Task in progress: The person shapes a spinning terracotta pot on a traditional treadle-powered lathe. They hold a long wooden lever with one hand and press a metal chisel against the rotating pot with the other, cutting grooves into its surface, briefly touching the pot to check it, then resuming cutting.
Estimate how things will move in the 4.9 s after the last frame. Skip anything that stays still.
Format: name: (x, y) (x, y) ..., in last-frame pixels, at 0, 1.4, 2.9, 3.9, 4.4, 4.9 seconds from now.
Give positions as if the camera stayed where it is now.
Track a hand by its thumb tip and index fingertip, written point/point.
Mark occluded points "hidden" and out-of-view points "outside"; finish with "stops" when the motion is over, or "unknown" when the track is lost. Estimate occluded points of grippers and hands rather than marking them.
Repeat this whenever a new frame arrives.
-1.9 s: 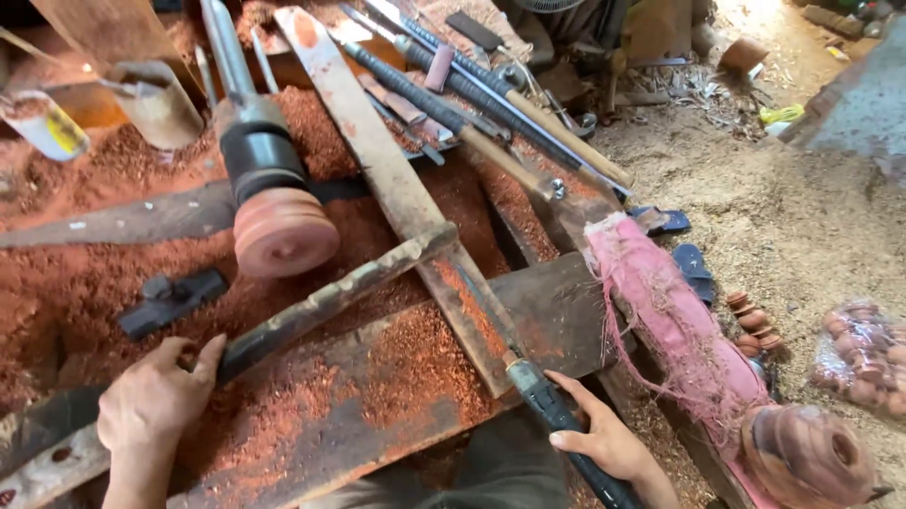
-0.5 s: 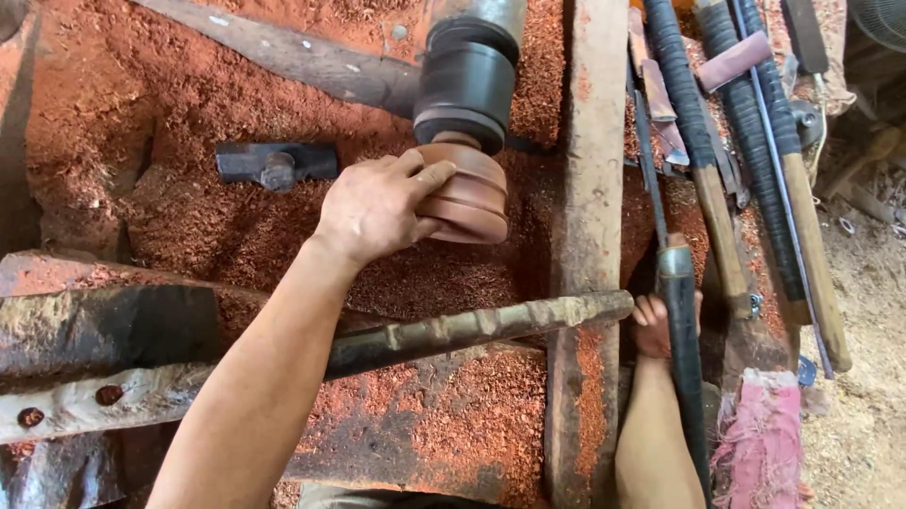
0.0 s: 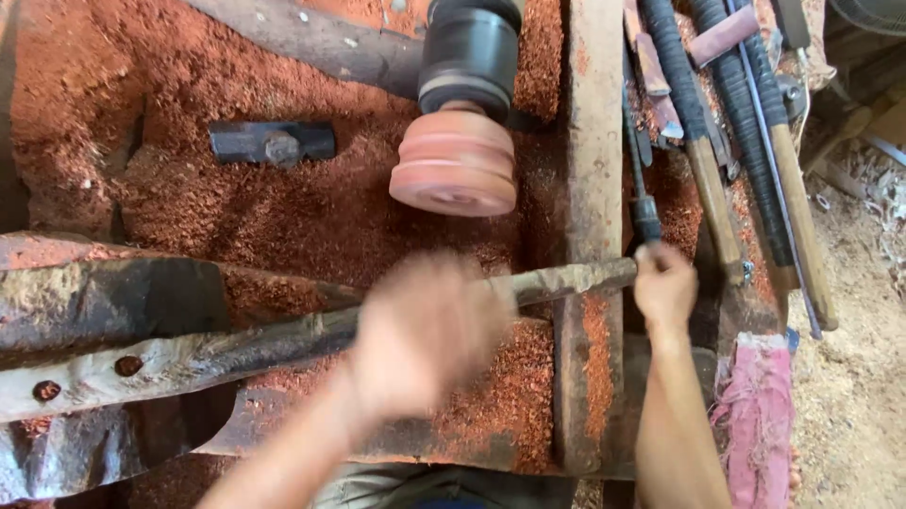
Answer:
reddish grooved pot: (454, 165) (451, 162) (436, 162) (446, 158) (424, 144) (439, 139)
left hand: (477, 324)/(492, 274) (409, 194)/(403, 184) (415, 208)/(408, 200) (426, 207)/(400, 198) (410, 193)/(401, 195) (396, 181)/(386, 168)
right hand: (633, 255)/(636, 246) (491, 199)/(503, 182) (417, 175)/(420, 137) (469, 189)/(494, 118) (413, 185)/(432, 95) (480, 169)/(488, 103)

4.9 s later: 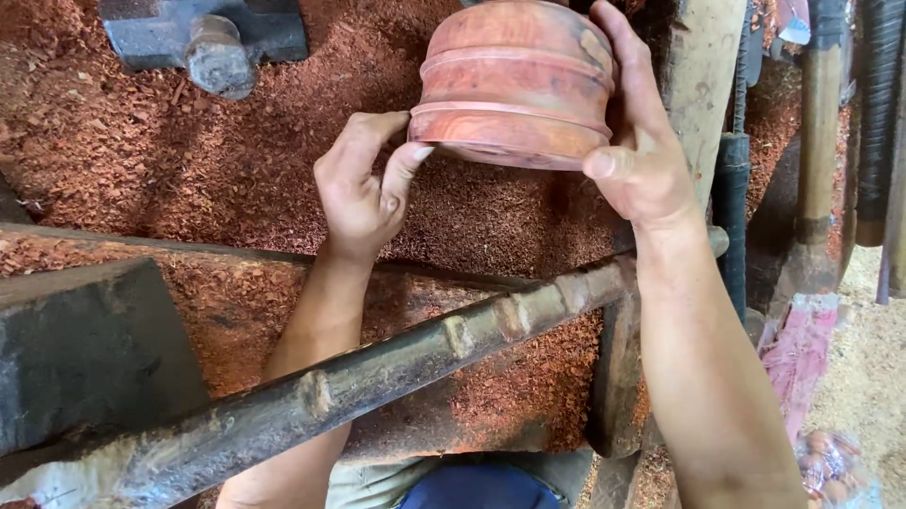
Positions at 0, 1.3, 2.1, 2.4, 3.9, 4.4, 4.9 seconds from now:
long chisel with black-wrapped handle: (732, 158) (732, 158) (732, 158) (732, 158) (732, 158) (732, 158) (627, 179)
reddish grooved pot: (514, 85) (528, 98) (501, 121) (503, 125) (491, 90) stops
long notched wooden lever with holes: (319, 396) (319, 396) (319, 438) (328, 426) (304, 420) (264, 371) (264, 371)
left hand: (429, 144)/(410, 115) outside/(545, 450) (509, 377)/(502, 341) (507, 380)/(505, 334) (511, 398)/(501, 355) (641, 52)/outside unknown
right hand: (592, 170)/(600, 10) (659, 209)/(703, 176) (518, 181)/(547, 106) (506, 178)/(538, 108) (630, 249)/(677, 191) (704, 209)/(713, 181) (632, 286)/(653, 266)

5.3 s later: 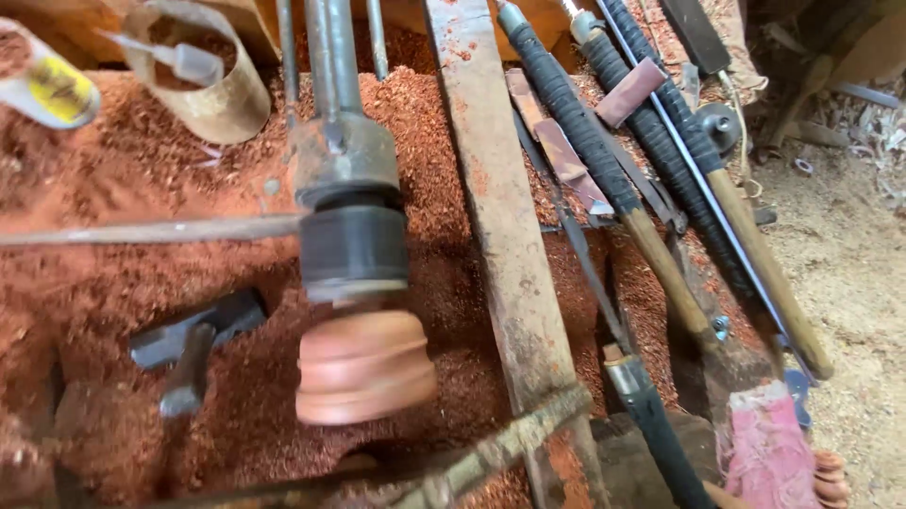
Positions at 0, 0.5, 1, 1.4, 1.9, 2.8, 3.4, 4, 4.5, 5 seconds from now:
long chisel with black-wrapped handle: (625, 355) (706, 503) outside outside outside outside outside outside outside outside
left hand: (449, 162)/(521, 69) outside outside outside/(489, 482) (434, 472)/(433, 440) (438, 457)/(428, 438) (435, 459)/(427, 440) (441, 454)/(428, 435) stops

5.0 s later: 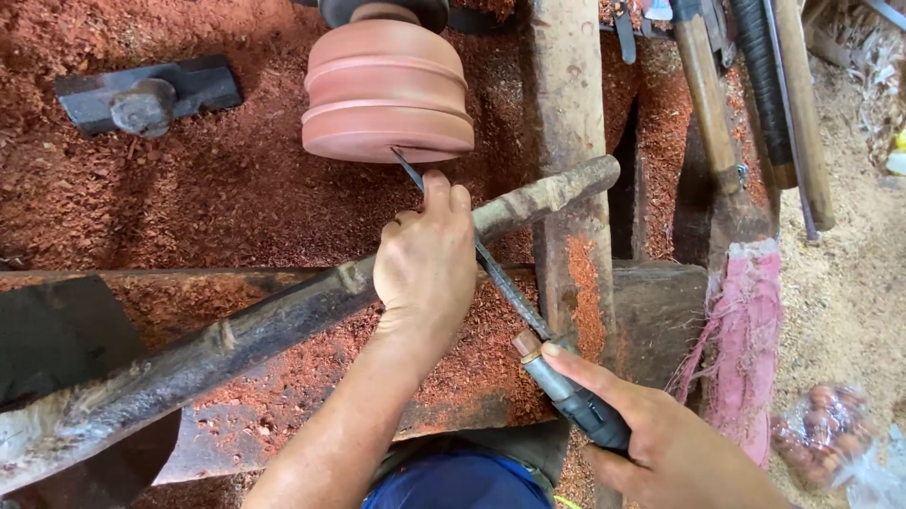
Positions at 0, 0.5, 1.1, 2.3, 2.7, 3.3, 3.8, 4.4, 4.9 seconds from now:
long chisel with black-wrapped handle: (551, 373) (562, 368) (558, 363) (563, 352) (566, 348) (550, 359) (550, 355) (558, 348) (553, 354)
right hand: (600, 461)/(545, 351) (608, 446)/(556, 344) (592, 444)/(547, 347) (596, 428)/(546, 335) (611, 426)/(554, 332) (583, 439)/(536, 344) (581, 436)/(539, 345) (595, 426)/(550, 337) (598, 436)/(542, 342)

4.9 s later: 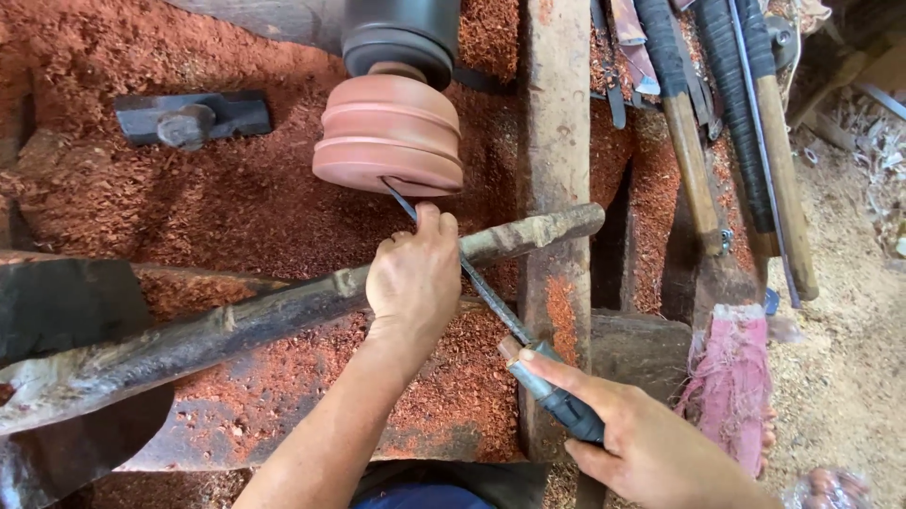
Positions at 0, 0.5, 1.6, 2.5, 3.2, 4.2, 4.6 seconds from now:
long chisel with black-wrapped handle: (534, 372) (525, 373) (526, 375) (527, 358) (529, 361) (524, 354) (534, 346)
left hand: (434, 258)/(430, 233) (431, 254)/(426, 233) (431, 250)/(423, 235) (429, 248)/(424, 231) (429, 248)/(424, 231) (426, 245)/(421, 226) (426, 241)/(421, 224)
right hand: (573, 454)/(524, 359) (554, 457)/(515, 362) (561, 459)/(511, 353) (575, 439)/(512, 343) (569, 439)/(515, 344) (556, 431)/(508, 330) (562, 417)/(505, 323)

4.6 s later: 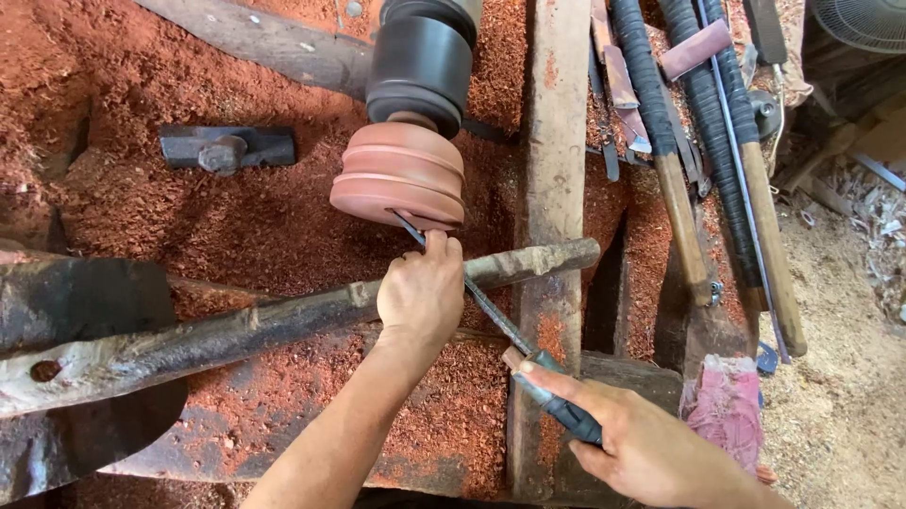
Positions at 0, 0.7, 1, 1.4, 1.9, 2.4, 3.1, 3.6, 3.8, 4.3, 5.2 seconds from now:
right hand: (560, 448)/(510, 355) (555, 445)/(504, 351) (571, 447)/(518, 359) (573, 442)/(519, 353) (559, 448)/(511, 355) (567, 445)/(519, 359) (581, 436)/(526, 351) (575, 440)/(522, 357) (569, 443)/(524, 363) (556, 450)/(513, 364) (575, 438)/(522, 355)

